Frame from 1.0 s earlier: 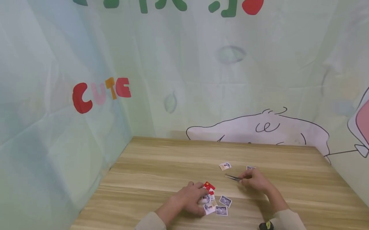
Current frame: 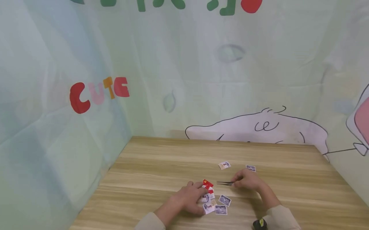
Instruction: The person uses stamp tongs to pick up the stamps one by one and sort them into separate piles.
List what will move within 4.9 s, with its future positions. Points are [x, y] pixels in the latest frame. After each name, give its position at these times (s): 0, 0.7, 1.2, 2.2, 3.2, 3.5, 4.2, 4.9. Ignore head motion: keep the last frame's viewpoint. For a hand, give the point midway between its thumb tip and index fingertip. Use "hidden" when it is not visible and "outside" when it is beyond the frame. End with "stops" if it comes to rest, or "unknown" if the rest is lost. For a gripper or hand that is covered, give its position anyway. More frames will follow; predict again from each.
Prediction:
metal stamp tongs: [226, 183] [221, 185] [220, 184] [221, 185] [218, 182] [217, 183] [222, 183] [220, 182]
right hand: [225, 183] [220, 184] [218, 183] [219, 185] [217, 181] [215, 182] [221, 184] [219, 183]

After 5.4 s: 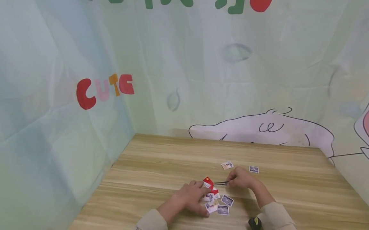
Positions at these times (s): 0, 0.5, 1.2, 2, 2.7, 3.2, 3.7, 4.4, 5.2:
metal stamp tongs: [221, 183] [221, 184] [226, 181] [221, 177] [214, 171] [212, 170] [211, 170] [214, 174] [218, 183]
red and white stamp: [208, 183] [208, 182] [211, 178] [208, 171] [202, 166] stops
left hand: [203, 200] [203, 200] [203, 201] [201, 207] [203, 209] [203, 210] [203, 210] [201, 208] [195, 207]
right hand: [220, 183] [219, 183] [223, 183] [218, 178] [211, 173] [209, 172] [208, 172] [212, 177] [217, 186]

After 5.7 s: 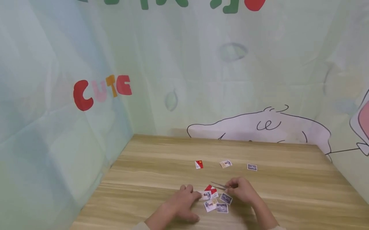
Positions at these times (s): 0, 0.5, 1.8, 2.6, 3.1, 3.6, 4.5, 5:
metal stamp tongs: [220, 186] [221, 195] [219, 195] [222, 189] [224, 188] [230, 184] [239, 181] [240, 177]
beige illustrated stamp: [205, 195] [205, 195] [205, 193] [206, 185] [209, 183] [215, 180] [225, 175] [226, 170]
left hand: [193, 206] [193, 206] [194, 206] [193, 202] [196, 205] [201, 207] stops
right hand: [219, 190] [221, 197] [219, 195] [220, 191] [222, 189] [228, 187] [236, 183] [237, 180]

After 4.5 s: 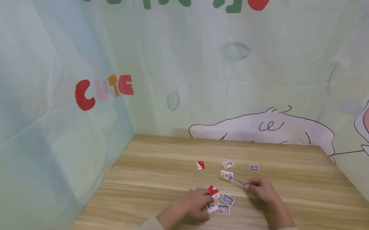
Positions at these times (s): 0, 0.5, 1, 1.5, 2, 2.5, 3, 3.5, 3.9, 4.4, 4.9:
metal stamp tongs: [241, 182] [242, 179] [242, 175] [241, 174] [241, 174] [243, 177] [242, 182] [237, 186] [235, 192] [231, 194] [227, 193]
beige illustrated stamp: [227, 176] [228, 171] [229, 168] stops
right hand: [238, 184] [239, 181] [240, 177] [238, 176] [238, 177] [241, 180] [240, 185] [236, 188] [234, 193] [230, 193] [226, 193]

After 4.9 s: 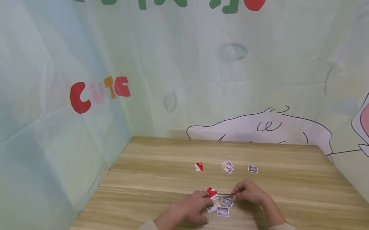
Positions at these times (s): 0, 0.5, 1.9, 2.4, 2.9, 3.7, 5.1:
metal stamp tongs: [226, 195] [226, 195] [227, 187] [223, 181] [219, 177] [213, 173] [218, 176]
red and white stamp: [212, 195] [213, 195] [213, 183] [210, 178] [206, 173] [201, 168] [202, 168]
right hand: [225, 195] [224, 195] [225, 188] [221, 182] [217, 178] [210, 174] [217, 179]

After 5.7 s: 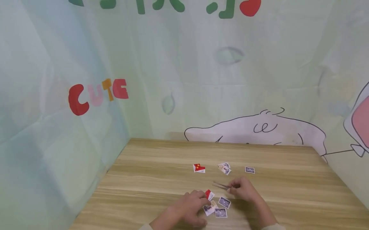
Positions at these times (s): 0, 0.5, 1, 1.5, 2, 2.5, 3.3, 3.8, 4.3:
metal stamp tongs: [221, 186] [222, 192] [221, 194] [222, 194] [222, 193] [221, 192] [223, 188] [222, 180] [219, 173]
red and white stamp: [209, 195] [209, 195] [209, 195] [209, 195] [209, 194] [208, 193] [210, 186] [208, 177] [207, 169]
left hand: [201, 212] [200, 214] [200, 214] [201, 214] [201, 214] [201, 213] [203, 214] [207, 215] [209, 216]
right hand: [221, 189] [222, 194] [221, 195] [221, 195] [221, 195] [221, 193] [222, 190] [220, 182] [218, 174]

